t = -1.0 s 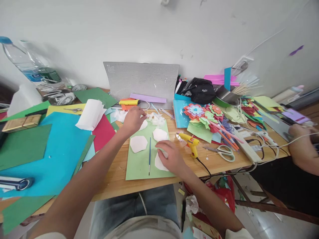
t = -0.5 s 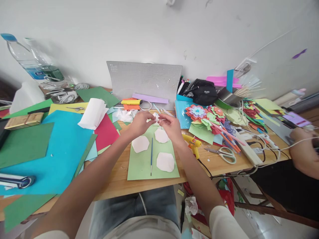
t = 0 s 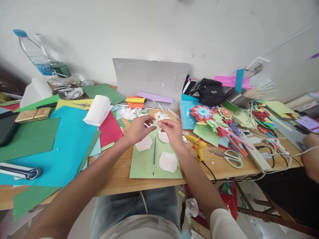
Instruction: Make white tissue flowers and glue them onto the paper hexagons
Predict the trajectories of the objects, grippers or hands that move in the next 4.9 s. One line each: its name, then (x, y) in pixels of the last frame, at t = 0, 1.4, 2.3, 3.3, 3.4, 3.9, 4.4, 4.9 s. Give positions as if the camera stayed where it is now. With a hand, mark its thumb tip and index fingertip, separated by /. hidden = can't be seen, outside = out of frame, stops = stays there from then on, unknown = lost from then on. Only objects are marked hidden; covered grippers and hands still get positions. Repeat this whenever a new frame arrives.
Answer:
yellow hot glue gun: (197, 143) (197, 143) (197, 143) (154, 135) (152, 136) (147, 135) stops
small white tissue piece: (156, 123) (147, 137) (139, 129) (136, 126) stops
left hand: (158, 128)/(156, 122) (149, 134)/(148, 136) (139, 131)/(138, 132) (135, 128)/(135, 130) stops
right hand: (158, 123)/(158, 122) (148, 131)/(148, 133) (201, 161)/(206, 154) (154, 138)/(154, 135) (153, 139)/(153, 136) stops

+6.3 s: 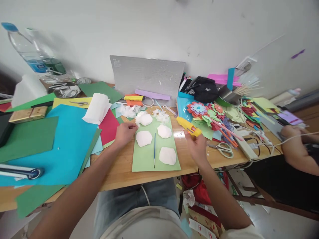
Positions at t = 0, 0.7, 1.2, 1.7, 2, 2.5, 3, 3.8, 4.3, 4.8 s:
yellow hot glue gun: (191, 128) (200, 140) stops
thin blue paintbrush: (155, 149) (155, 149) (155, 149) (162, 140) (155, 130) (152, 132) (151, 133) stops
left hand: (138, 127)/(138, 128) (139, 127)/(137, 128) (139, 127)/(138, 128) (139, 125)/(139, 125) (138, 125)/(138, 125) (139, 125)/(139, 127) (139, 124)/(139, 126) (139, 129)/(139, 126) (137, 131)/(139, 132) (137, 133)/(137, 138)
right hand: (185, 132)/(184, 129) (193, 143)/(198, 142) (171, 150)/(164, 150) (162, 142)/(158, 144) (154, 131)/(151, 131) (150, 131)/(146, 130) stops

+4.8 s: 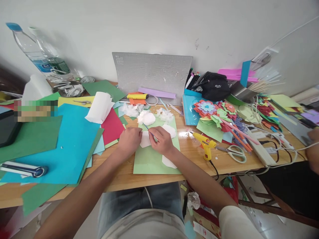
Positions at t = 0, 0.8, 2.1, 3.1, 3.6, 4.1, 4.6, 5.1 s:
thin blue paintbrush: (153, 135) (169, 142) (158, 154) stops
left hand: (138, 133)/(139, 138) (148, 142)/(147, 135) (152, 110)/(152, 109) (157, 110)/(158, 109) (159, 103)/(159, 104) (158, 105)/(159, 106) (163, 107)/(163, 107) (161, 102)/(163, 104)
right hand: (151, 133)/(147, 133) (171, 147)/(163, 141) (161, 159)/(155, 154) (161, 159)/(155, 156) (161, 159)/(155, 156) (173, 124)/(169, 120) (166, 106)/(164, 106) (171, 106)/(169, 104)

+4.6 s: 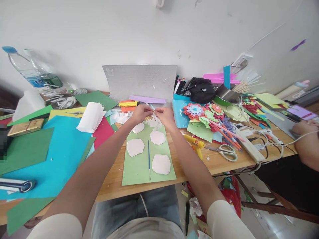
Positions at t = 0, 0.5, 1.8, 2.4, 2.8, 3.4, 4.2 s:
small white tissue piece: (154, 114) (154, 112) (141, 133) (141, 133) (141, 134) (124, 124) (130, 132)
left hand: (152, 113)/(153, 113) (150, 108)/(152, 110) (141, 133)/(139, 131) (142, 136)/(141, 132) (143, 136)/(142, 138) (126, 125)/(123, 127) (132, 135)/(128, 135)
right hand: (156, 112)/(154, 112) (160, 112)/(158, 110) (143, 132)/(143, 129) (143, 133)/(143, 130) (143, 133)/(144, 130) (170, 144)/(168, 141) (190, 148)/(192, 148)

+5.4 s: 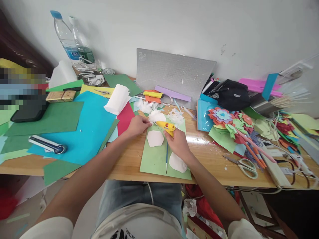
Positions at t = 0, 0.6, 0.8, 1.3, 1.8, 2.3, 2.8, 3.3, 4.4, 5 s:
yellow hot glue gun: (167, 127) (168, 127) (168, 127) (167, 128) (166, 125) (174, 124) (216, 143) (211, 143) (214, 144) (214, 144)
thin blue paintbrush: (167, 157) (167, 157) (167, 157) (167, 157) (167, 157) (167, 157) (167, 157) (167, 157) (167, 157) (174, 134)
right hand: (166, 131)/(166, 132) (166, 131)/(166, 132) (166, 132)/(166, 132) (167, 132)/(167, 133) (167, 130)/(168, 132) (173, 129)/(174, 131) (210, 144)/(210, 142) (204, 146)/(209, 144) (175, 154)/(171, 154) (173, 134)/(168, 132)

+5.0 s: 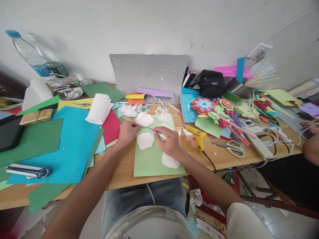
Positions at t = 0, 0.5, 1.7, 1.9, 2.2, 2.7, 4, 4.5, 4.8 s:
thin blue paintbrush: (159, 133) (155, 133) (152, 134) (153, 134) (153, 134) (154, 135) (165, 132) (180, 149) (165, 151)
left hand: (141, 126)/(140, 129) (141, 126)/(140, 129) (140, 128)/(141, 130) (140, 128)/(141, 130) (140, 128)/(141, 129) (139, 129)/(139, 131) (154, 136)/(155, 128) (130, 139)/(121, 152) unknown
right hand: (158, 133)/(153, 132) (151, 132)/(147, 131) (151, 134)/(147, 133) (151, 134)/(147, 132) (151, 133)/(147, 132) (151, 134)/(147, 133) (162, 133)/(160, 133) (182, 156)/(175, 149) (166, 161)/(161, 153)

